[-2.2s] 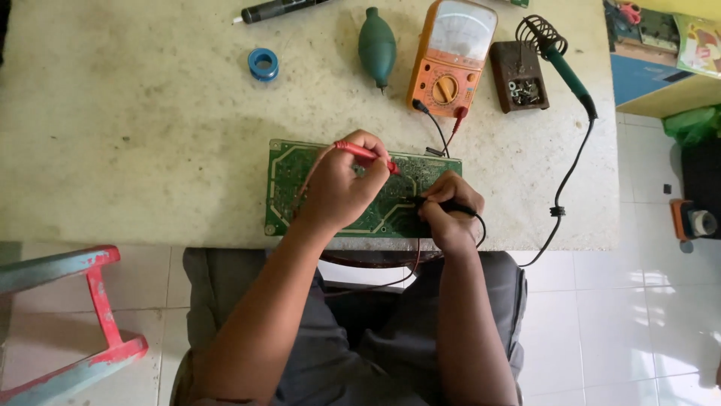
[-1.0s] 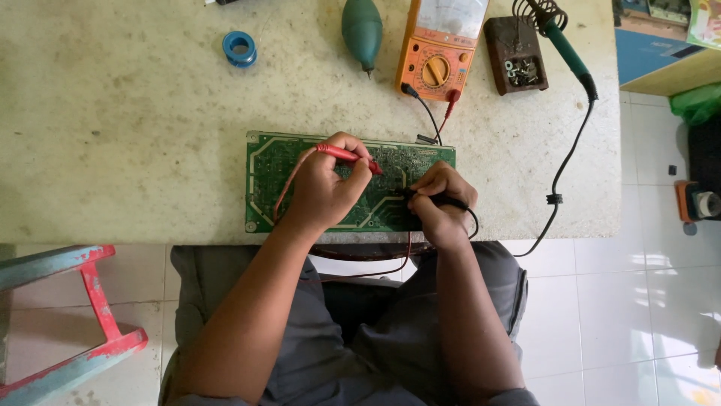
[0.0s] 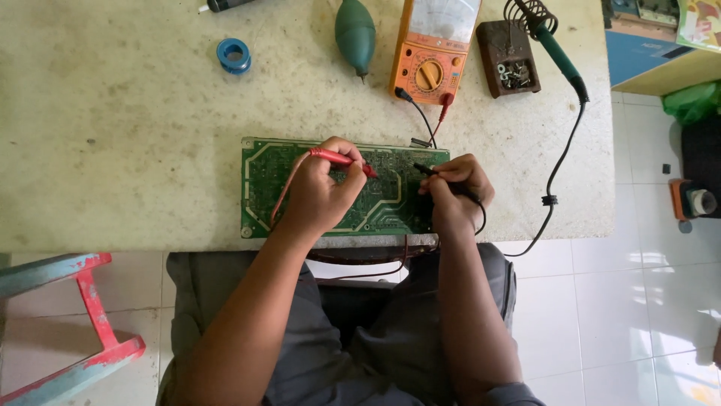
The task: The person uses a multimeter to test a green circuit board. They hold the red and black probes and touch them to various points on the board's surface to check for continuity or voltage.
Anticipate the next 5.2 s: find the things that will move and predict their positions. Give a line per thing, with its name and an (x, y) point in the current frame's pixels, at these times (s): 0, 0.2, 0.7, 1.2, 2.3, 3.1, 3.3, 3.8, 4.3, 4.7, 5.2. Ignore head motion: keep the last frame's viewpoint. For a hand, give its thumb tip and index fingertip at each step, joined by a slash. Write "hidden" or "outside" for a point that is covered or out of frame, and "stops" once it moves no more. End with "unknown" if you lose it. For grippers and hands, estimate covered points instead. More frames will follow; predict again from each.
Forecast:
black multimeter probe: (442, 179) (441, 179) (439, 178) (438, 177) (439, 177) (414, 175) stops
left hand: (358, 169)/(362, 168) (358, 170)/(362, 168) (357, 171)/(361, 170) (355, 169)/(360, 167) (344, 155)/(350, 155) stops
right hand: (436, 177)/(441, 180) (432, 177)/(437, 178) (430, 176)/(436, 179) (432, 176)/(435, 177) (431, 175)/(435, 176) (406, 177)/(413, 174) stops

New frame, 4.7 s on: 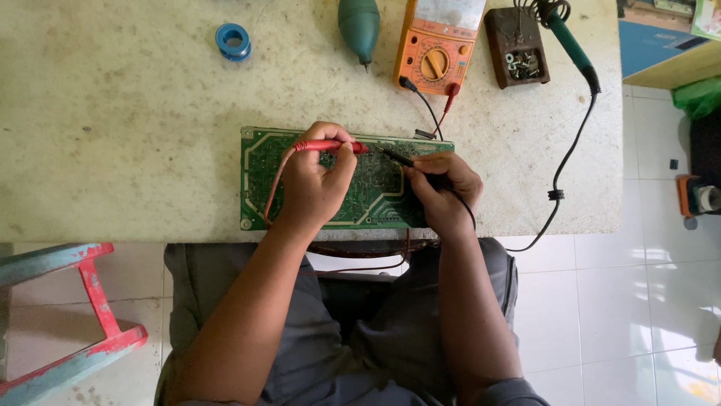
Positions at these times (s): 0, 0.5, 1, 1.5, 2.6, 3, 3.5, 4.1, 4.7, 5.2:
black multimeter probe: (416, 167) (417, 167) (418, 169) (417, 168) (416, 167) (416, 167) (444, 176) (461, 191) (458, 179) (456, 178)
right hand: (409, 170)/(414, 168) (409, 169)/(416, 168) (409, 170)/(417, 167) (409, 169)/(416, 167) (409, 169)/(416, 166) (409, 170)/(417, 167) (439, 177)/(450, 183) (456, 186)/(472, 197) (450, 179)/(465, 189) (452, 178)/(462, 188)

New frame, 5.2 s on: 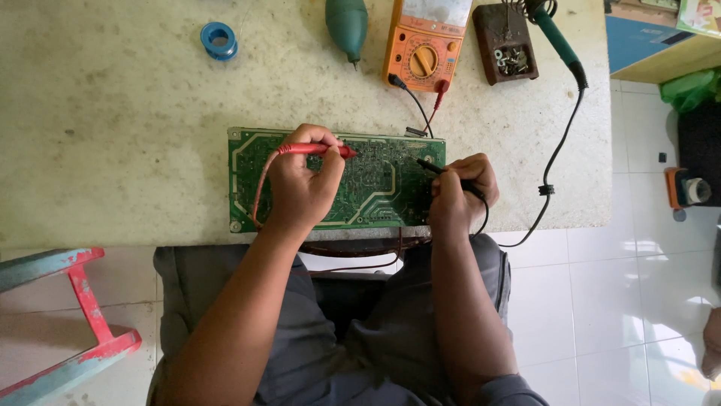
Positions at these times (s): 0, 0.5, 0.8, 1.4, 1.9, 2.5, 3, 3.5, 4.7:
right hand: (443, 175)/(453, 185) (442, 175)/(453, 183) (441, 174)/(453, 183) (443, 175)/(453, 182) (442, 175)/(455, 183) (442, 174)/(456, 182) (444, 175)/(455, 182) (444, 174)/(455, 182) (448, 181)/(467, 192)

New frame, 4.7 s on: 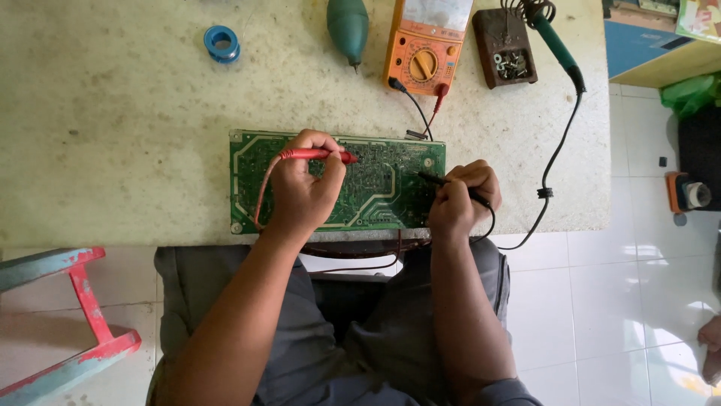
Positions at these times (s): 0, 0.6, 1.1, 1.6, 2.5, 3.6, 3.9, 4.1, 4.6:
right hand: (447, 185)/(466, 196) (446, 183)/(461, 195) (451, 188)/(470, 200) (443, 183)/(460, 194) (454, 178)/(456, 177) (438, 179)/(449, 183) stops

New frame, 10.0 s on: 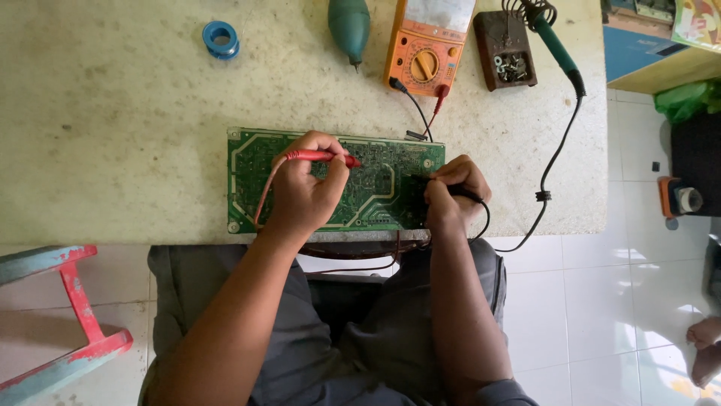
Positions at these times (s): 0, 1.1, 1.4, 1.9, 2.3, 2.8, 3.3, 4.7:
black multimeter probe: (444, 187) (444, 186) (444, 187) (443, 185) (444, 186) (415, 193) stops
right hand: (438, 183)/(448, 184) (436, 183)/(447, 186) (437, 183)/(449, 186) (436, 184)/(447, 185) (438, 184)/(449, 188) (404, 189)/(414, 197) stops

